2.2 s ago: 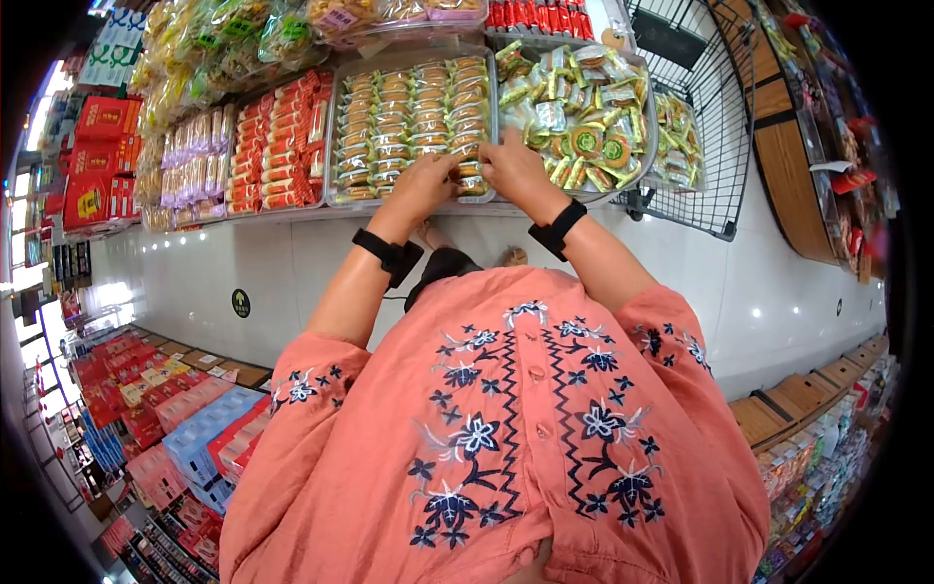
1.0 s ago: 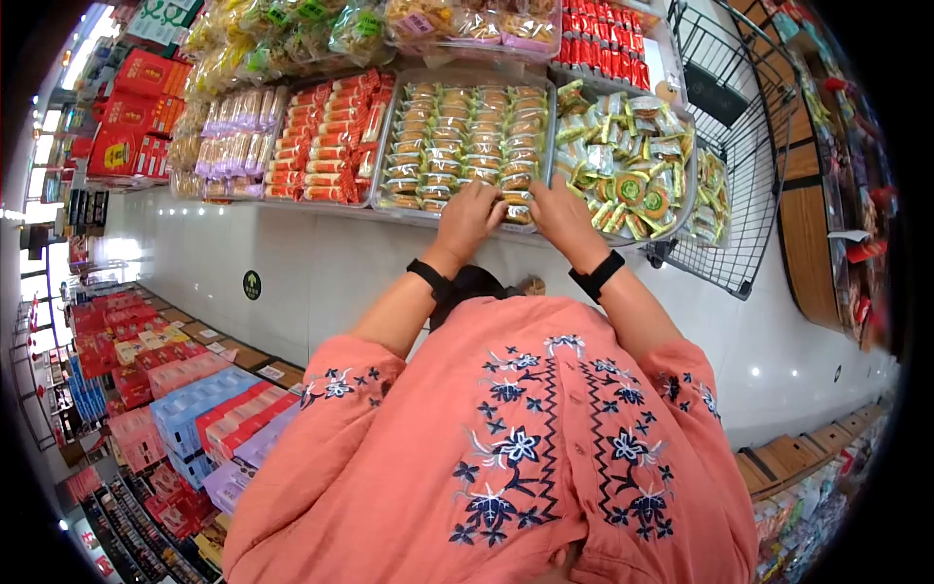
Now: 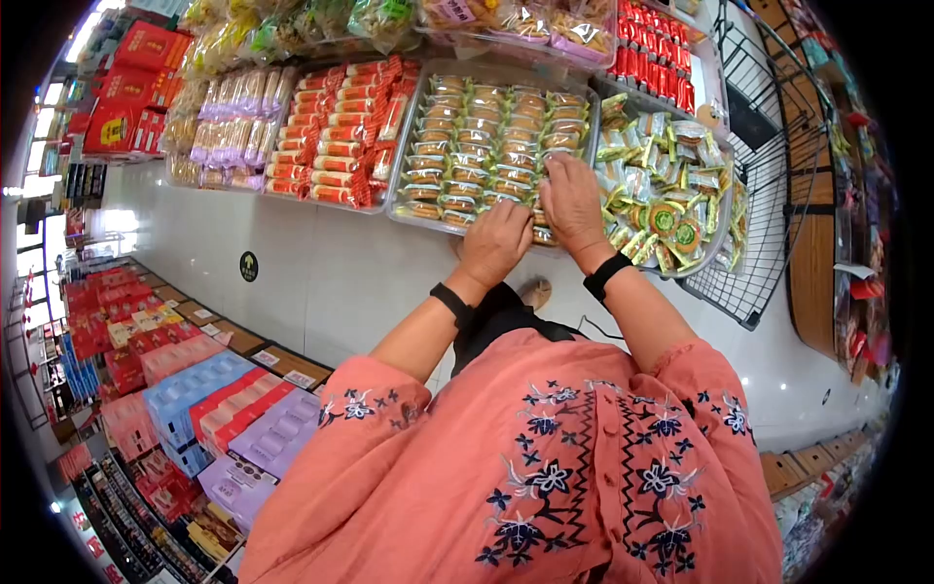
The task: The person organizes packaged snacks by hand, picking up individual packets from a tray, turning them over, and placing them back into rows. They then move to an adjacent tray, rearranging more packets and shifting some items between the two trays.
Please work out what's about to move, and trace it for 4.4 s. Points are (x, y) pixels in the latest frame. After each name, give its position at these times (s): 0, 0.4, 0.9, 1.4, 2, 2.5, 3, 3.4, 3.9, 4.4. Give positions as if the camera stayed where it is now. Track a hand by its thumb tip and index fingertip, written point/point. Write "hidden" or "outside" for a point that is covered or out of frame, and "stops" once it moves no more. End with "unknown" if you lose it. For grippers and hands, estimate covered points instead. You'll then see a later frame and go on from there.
left hand: (530, 223)/(525, 216) (433, 109)/(440, 92) (424, 110)/(436, 93) (422, 129)/(428, 114) (418, 150)/(424, 136) (415, 165)/(421, 146) (454, 200)/(453, 176) (528, 240)/(528, 219) (541, 241)/(544, 209) (551, 238)/(548, 205)
right hand: (547, 182)/(549, 160) (549, 183)/(551, 164) (550, 183)/(553, 165) (549, 183)/(552, 164) (551, 182)/(552, 164) (548, 182)/(551, 166) (550, 181)/(552, 165) (597, 174)/(593, 165) (574, 224)/(571, 216) (575, 209)/(571, 202)

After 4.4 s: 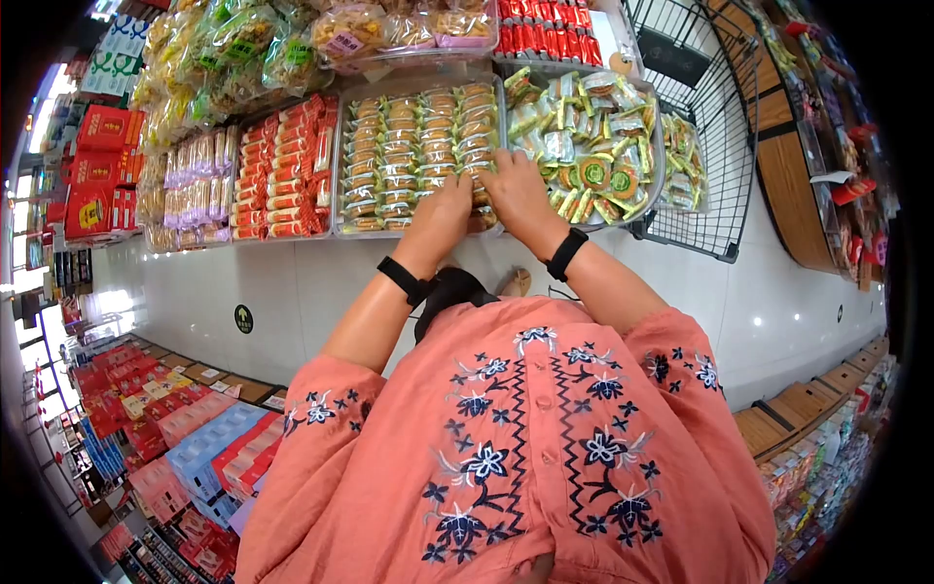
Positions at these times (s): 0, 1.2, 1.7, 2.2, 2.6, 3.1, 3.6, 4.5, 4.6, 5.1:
round cake packet with green label: (594, 172) (594, 172) (594, 171) (595, 170) (604, 172) (547, 176) (492, 195) (447, 193) (449, 196) (473, 214)
left hand: (481, 219)/(469, 189) (483, 211)/(474, 178) (486, 217)/(473, 186) (487, 223)/(475, 181) (468, 223)/(458, 188) (474, 217)/(462, 191) (466, 213)/(455, 190) (441, 208)/(429, 194) (443, 211)/(431, 193) (458, 233)/(461, 215)
right hand: (495, 186)/(490, 180) (502, 188)/(492, 171) (591, 162)/(599, 150) (597, 171)/(614, 168) (600, 171)/(619, 172) (559, 169)/(565, 171) (506, 199)/(501, 184) (480, 209)/(467, 188) stops

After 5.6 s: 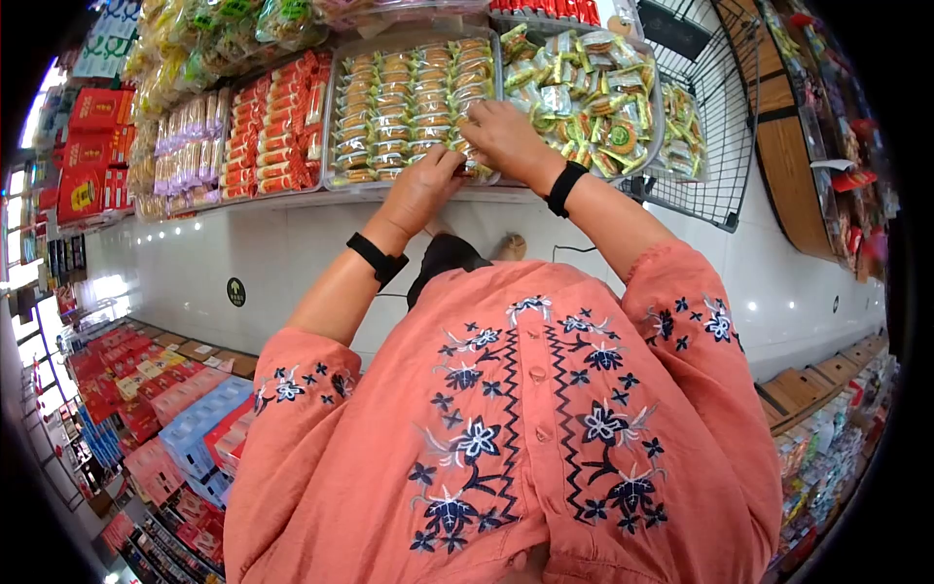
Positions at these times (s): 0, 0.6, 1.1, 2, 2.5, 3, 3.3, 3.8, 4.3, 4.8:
left hand: (462, 179)/(458, 166) (468, 175)/(463, 161) (470, 175)/(469, 158) (470, 172)/(471, 157) (478, 171)/(469, 152) (483, 167)/(470, 150) (484, 167)/(469, 149) (483, 166)/(469, 150) (471, 167)/(465, 157) (465, 168)/(463, 158)
right hand: (479, 153)/(469, 135) (479, 141)/(472, 135) (478, 139)/(473, 136) (484, 140)/(482, 134) (486, 134)/(485, 128) (478, 107)/(469, 92) (480, 116)/(467, 91) (478, 112)/(469, 91) (493, 148)/(484, 125) (488, 157)/(478, 123)

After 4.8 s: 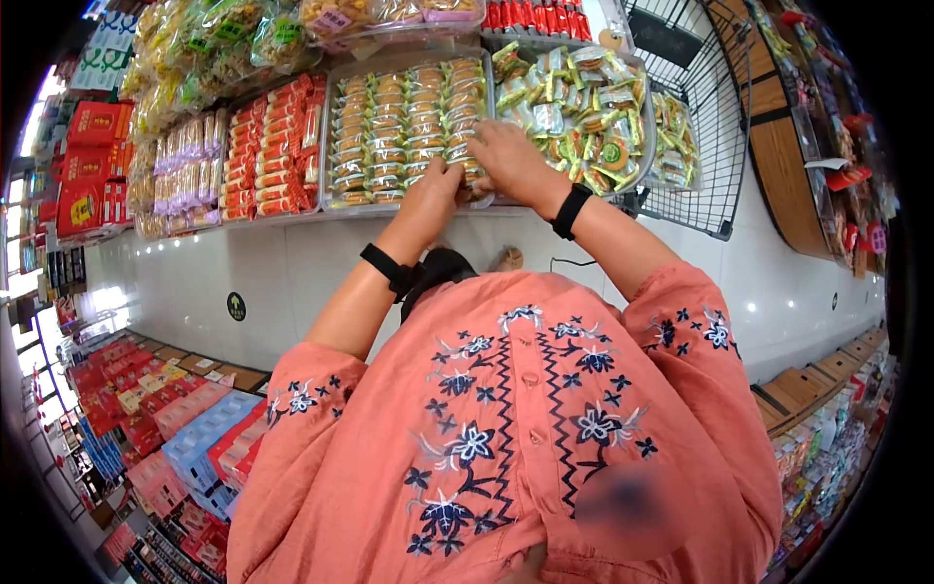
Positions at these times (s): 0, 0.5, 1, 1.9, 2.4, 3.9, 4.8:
left hand: (459, 191)/(457, 181) (458, 187)/(450, 176) (457, 193)/(443, 190) (456, 188)/(444, 189) (453, 189)/(444, 183) (451, 199)/(449, 181) (456, 185)/(441, 165)
right hand: (481, 179)/(471, 146) (477, 167)/(471, 151) (479, 162)/(472, 152) (479, 170)/(473, 151) (481, 175)/(474, 148) (483, 175)/(481, 166) (479, 166)/(471, 152)

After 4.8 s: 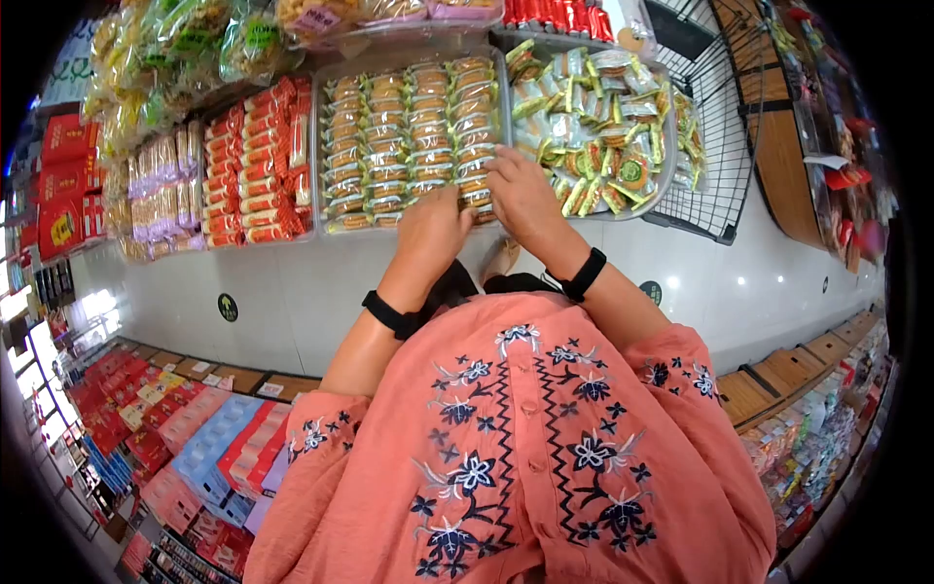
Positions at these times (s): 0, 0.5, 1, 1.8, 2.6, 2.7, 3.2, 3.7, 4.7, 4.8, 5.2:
round cake packet with green label: hidden hidden hidden (616, 139) (510, 89) (472, 89) (382, 111) (336, 82) (337, 72) stops
left hand: (470, 212)/(451, 188) (498, 168)/(486, 128) (492, 167)/(476, 131) (448, 197)/(433, 176) (446, 101)/(455, 86) (443, 104)/(454, 87) (360, 118)/(380, 105) (320, 86)/(310, 69) stops
right hand: (495, 191)/(486, 175) (562, 202)/(562, 192) (640, 187)/(644, 173) (627, 133)/(627, 130) (533, 95)/(518, 86) (500, 97)/(487, 91) (388, 102)/(394, 94) (356, 88)/(364, 84) (351, 75)/(355, 70) (352, 75)/(357, 68) (344, 79)/(349, 72)

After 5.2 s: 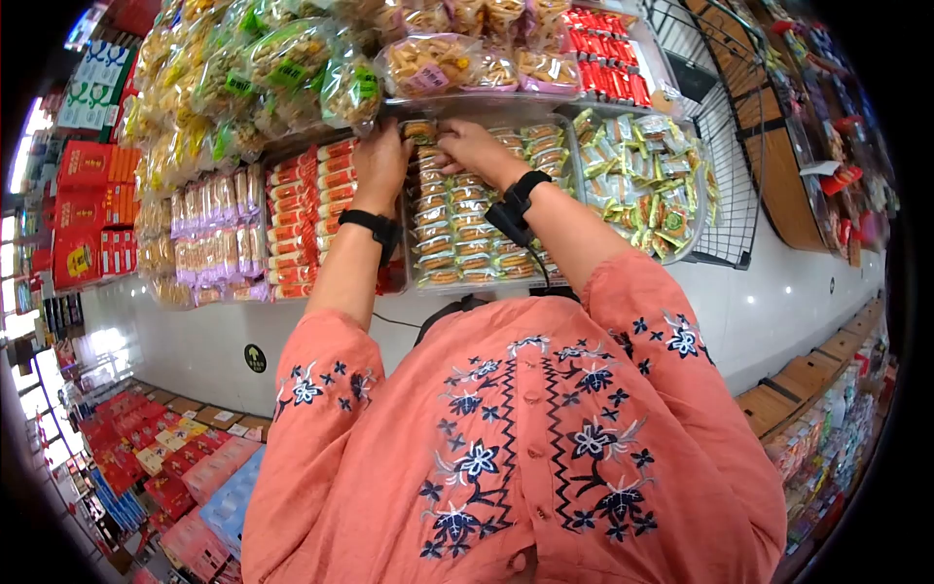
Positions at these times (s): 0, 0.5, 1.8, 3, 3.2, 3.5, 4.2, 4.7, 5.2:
round cake packet with green label: hidden hidden (577, 125) (468, 175) (450, 167) (427, 140) stops
left hand: (410, 144)/(394, 120) (412, 154)/(398, 136) (514, 166)/(509, 146) (451, 177)/(446, 166) (432, 167)/(426, 155) (410, 141)/(400, 130) (410, 153)/(402, 133) (423, 173)/(417, 158) (433, 175)/(423, 151)
right hand: (437, 139)/(434, 132) (585, 116)/(580, 113) (594, 124)/(581, 122) (488, 176)/(491, 172) (472, 172)/(476, 169) (444, 141)/(446, 143) stops

